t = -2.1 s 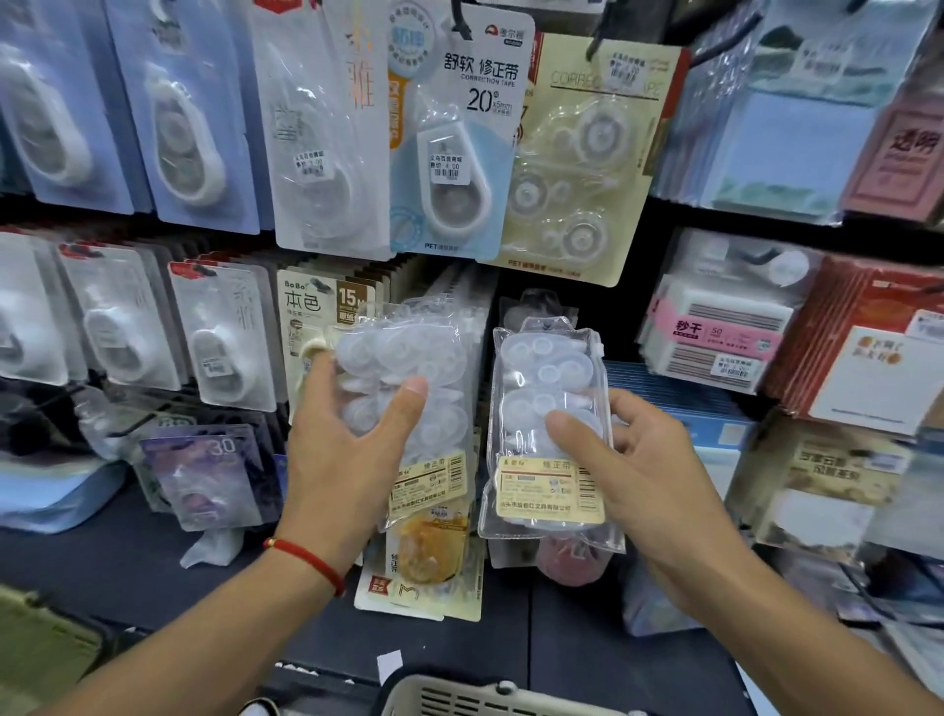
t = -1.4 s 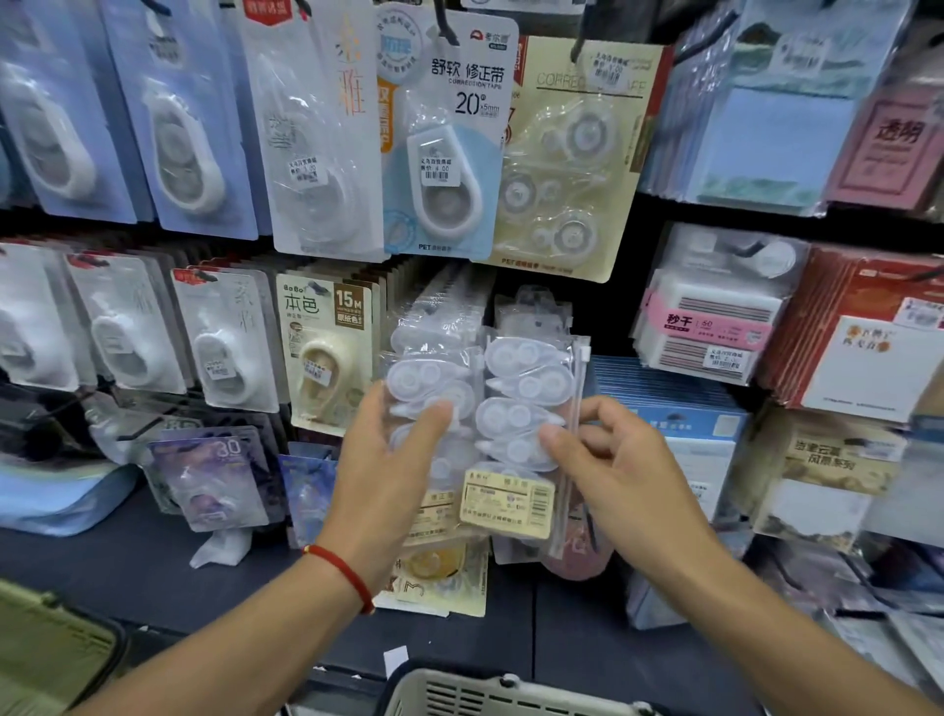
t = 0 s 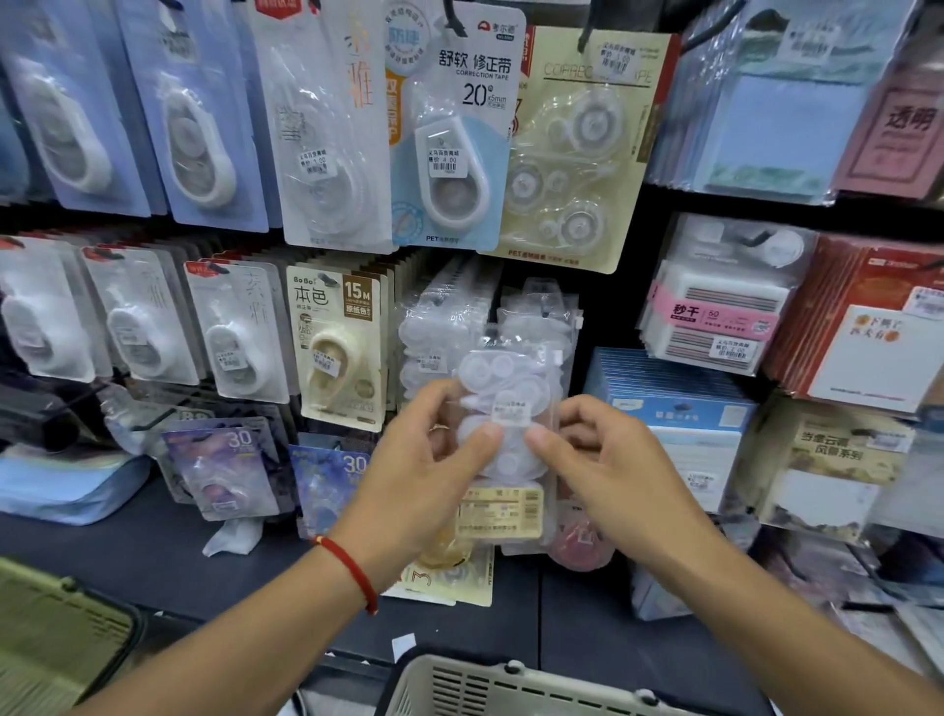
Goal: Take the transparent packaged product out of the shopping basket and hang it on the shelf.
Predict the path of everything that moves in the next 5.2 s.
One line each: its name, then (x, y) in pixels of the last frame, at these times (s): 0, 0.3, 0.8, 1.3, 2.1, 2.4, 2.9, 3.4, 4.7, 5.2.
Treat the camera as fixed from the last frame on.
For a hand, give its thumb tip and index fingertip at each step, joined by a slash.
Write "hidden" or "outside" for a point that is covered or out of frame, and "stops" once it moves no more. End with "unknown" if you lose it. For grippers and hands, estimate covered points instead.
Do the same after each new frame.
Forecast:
clear correction tape pack: (504, 443) (541, 407) (534, 412) (532, 345) (531, 369) stops
clear correction tape pack: hidden hidden hidden hidden outside outside outside outside outside (427, 714)
left hand: (493, 431)/(490, 396) (491, 444)/(491, 407) (485, 445)/(483, 412) (439, 442)/(459, 371) outside/(429, 692) outside outside outside outside (447, 712)/outside
right hand: (529, 425)/(532, 430) (572, 384)/(563, 401) (568, 373)/(560, 403) (498, 434)/(505, 354) outside/(533, 715) outside outside outside outside outside

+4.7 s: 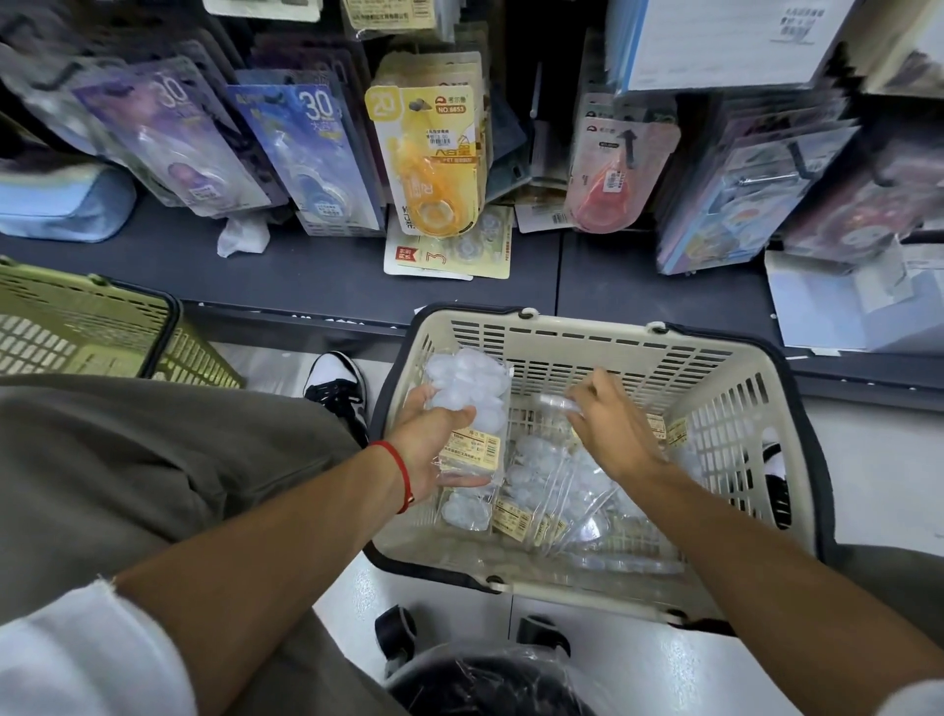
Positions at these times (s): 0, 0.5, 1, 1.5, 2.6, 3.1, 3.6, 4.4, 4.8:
clear correction tape pack: (466, 413) (473, 332) (489, 17) outside outside outside hidden hidden hidden
clear correction tape pack: (447, 406) (430, 325) outside outside outside outside outside outside outside
left hand: (476, 419)/(457, 394) (452, 328)/(496, 340) (482, 40)/outside outside outside outside outside outside outside
right hand: (574, 407)/(574, 390) (512, 409)/(511, 370) outside outside outside outside outside outside outside

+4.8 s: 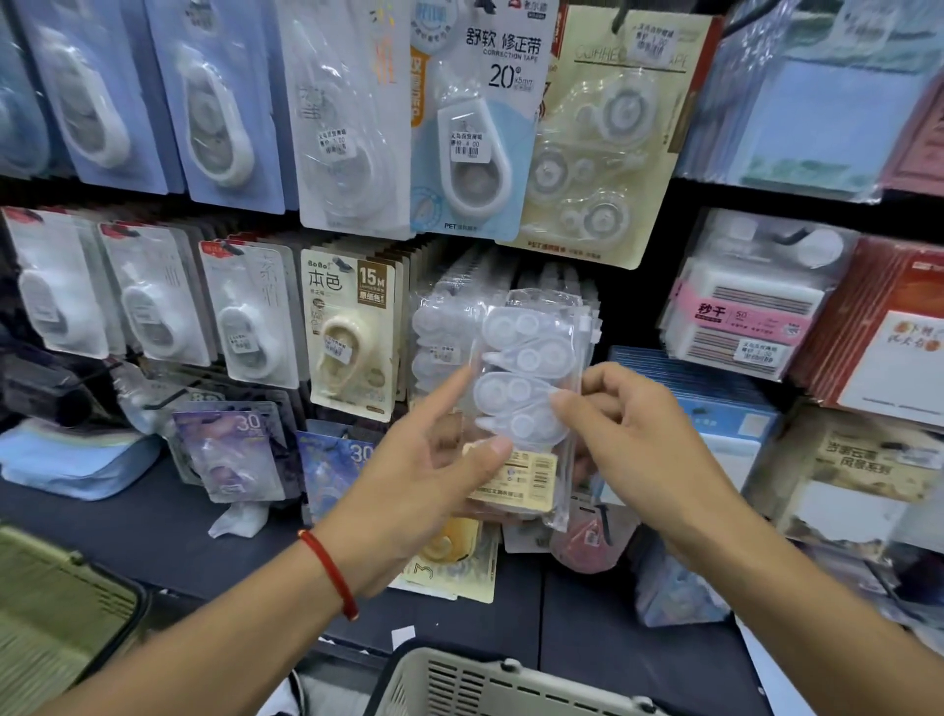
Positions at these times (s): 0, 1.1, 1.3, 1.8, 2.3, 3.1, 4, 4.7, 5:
clear correction tape pack: (522, 406) (545, 408) (547, 360) (547, 331) (548, 400) (548, 400) (548, 400) (548, 400) hidden
clear correction tape pack: hidden hidden hidden hidden hidden outside outside (560, 468) (572, 418)
clear correction tape pack: hidden hidden hidden hidden outside outside outside (494, 419) (447, 423)
left hand: (509, 451)/(486, 355) (491, 448)/(490, 379) (453, 447)/(472, 381) (438, 477)/(476, 400) outside outside outside (548, 408)/(496, 382) (422, 359)/(423, 386)
right hand: (552, 387)/(558, 409) (577, 387)/(585, 397) (544, 431)/(546, 365) (526, 433)/(518, 364) outside outside outside/(572, 714) (590, 442)/(585, 457) (606, 385)/(596, 403)

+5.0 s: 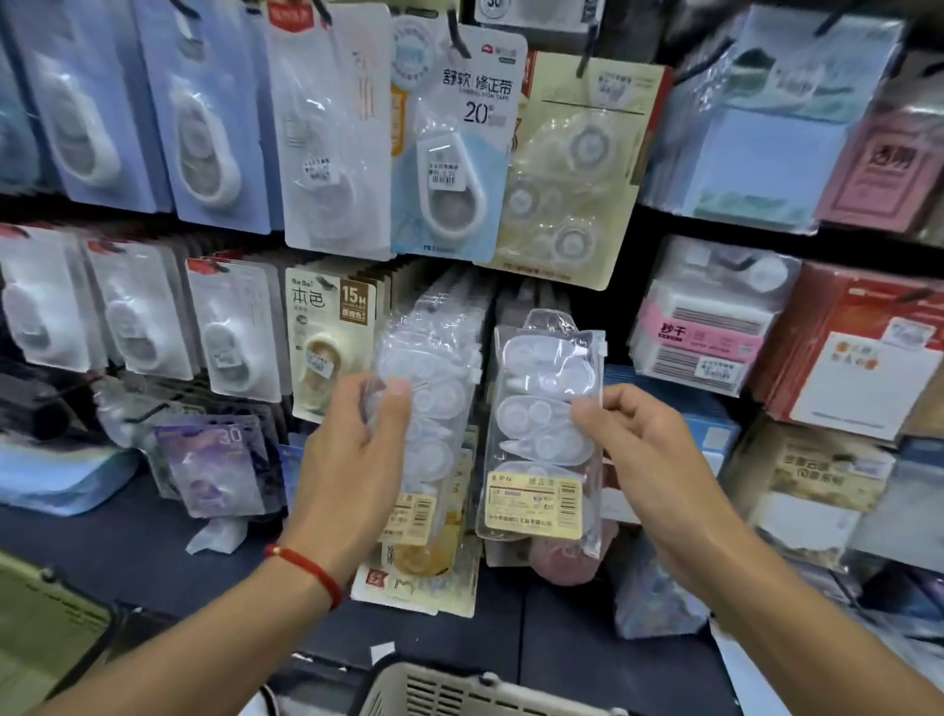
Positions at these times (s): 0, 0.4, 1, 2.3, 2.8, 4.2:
clear correction tape pack: (541, 431) (530, 432) (535, 357) hidden hidden hidden
clear correction tape pack: (420, 435) (401, 414) (426, 413) (517, 419) (527, 421) (525, 389)
left hand: (399, 374)/(400, 400) (375, 358)/(379, 384) (413, 366)/(395, 369) (483, 438)/(474, 387) (471, 444)/(483, 396) (403, 661)/(434, 614)
right hand: (573, 400)/(565, 417) (559, 385)/(555, 409) (518, 411)/(530, 400) (534, 399)/(534, 433) (545, 388)/(543, 429) (506, 620)/(494, 613)

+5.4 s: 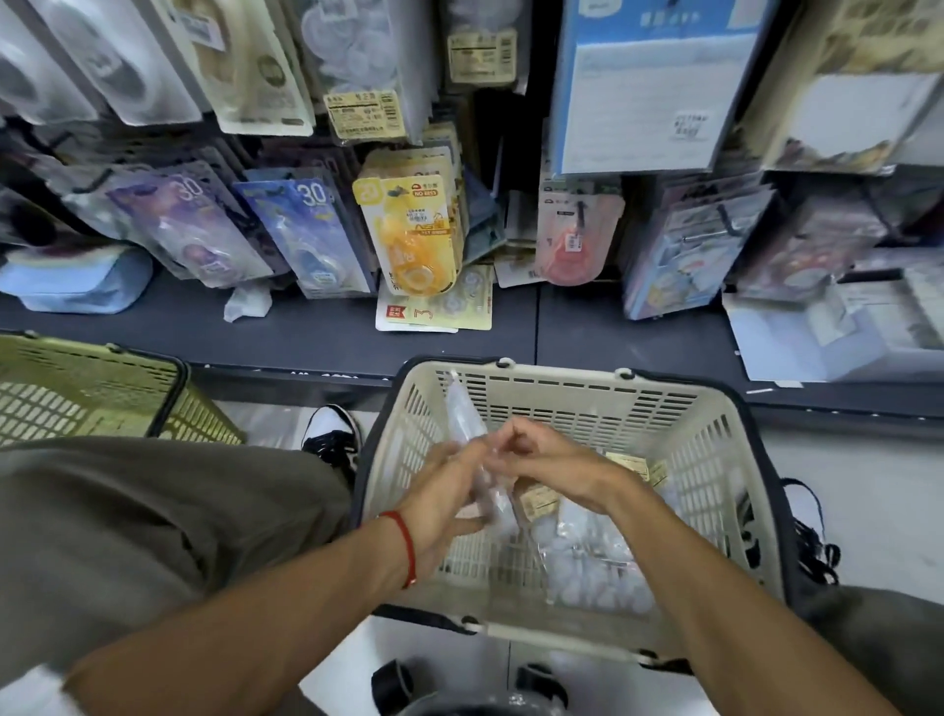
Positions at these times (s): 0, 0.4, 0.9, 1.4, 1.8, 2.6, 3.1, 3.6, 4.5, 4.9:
clear correction tape pack: (605, 517) (605, 517) (605, 517) (621, 448) (562, 408) (505, 453) (496, 444) (452, 303) outside outside
clear correction tape pack: hidden hidden hidden hidden hidden (606, 512) (596, 409) (526, 270) (481, 10) (466, 15)
clear correction tape pack: (479, 458) (448, 435) (479, 471) (499, 446) (504, 414) (485, 446) (479, 435) (426, 298) outside outside
left hand: (516, 438)/(491, 446) (462, 417)/(451, 396) (502, 466)/(466, 425) (508, 438)/(502, 403) (515, 418)/(515, 392) (514, 463)/(507, 425) (506, 450)/(501, 415) (473, 296)/(464, 257) outside (297, 5)/outside
right hand: (481, 464)/(494, 457) (490, 455)/(486, 436) (587, 543)/(615, 476) (638, 429)/(618, 399) (592, 390)/(586, 393) (659, 534)/(632, 468) (626, 393)/(599, 351) (548, 293)/(549, 318) outside/(504, 25) (503, 56)/(540, 20)

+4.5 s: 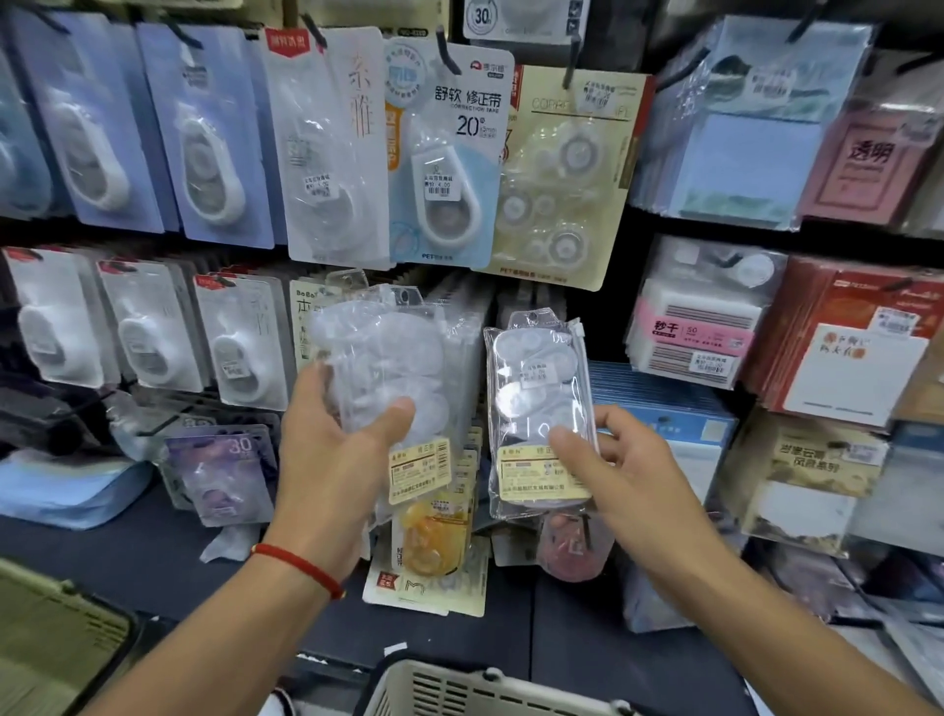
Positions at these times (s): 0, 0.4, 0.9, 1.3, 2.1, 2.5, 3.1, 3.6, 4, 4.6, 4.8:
clear correction tape pack: (401, 391) (405, 394) (538, 431) (537, 426) (531, 340) hidden hidden hidden hidden hidden hidden
clear correction tape pack: (361, 387) (356, 389) (444, 460) (397, 442) (527, 460) (526, 428) (524, 366) hidden hidden hidden hidden
clear correction tape pack: hidden hidden hidden (332, 392) (430, 450) (403, 435) (416, 415) (524, 426) (525, 417) (524, 356) (522, 352)
left hand: (412, 397)/(360, 352) (416, 405)/(376, 356) (454, 423)/(458, 412) (390, 394)/(371, 372) (445, 419)/(438, 423) (414, 423)/(401, 403) (418, 432)/(387, 379) (486, 477)/(475, 427) (487, 456)/(472, 411) (436, 466)/(451, 381) (431, 473)/(450, 390)
right hand: (556, 427)/(553, 431) (553, 454)/(575, 424) (561, 420)/(560, 431) (563, 401)/(557, 408) (539, 430)/(545, 435) (552, 397)/(541, 404) (529, 420)/(536, 400) (550, 389)/(529, 412) (555, 375)/(528, 401) (504, 438)/(501, 361) (509, 443)/(493, 372)

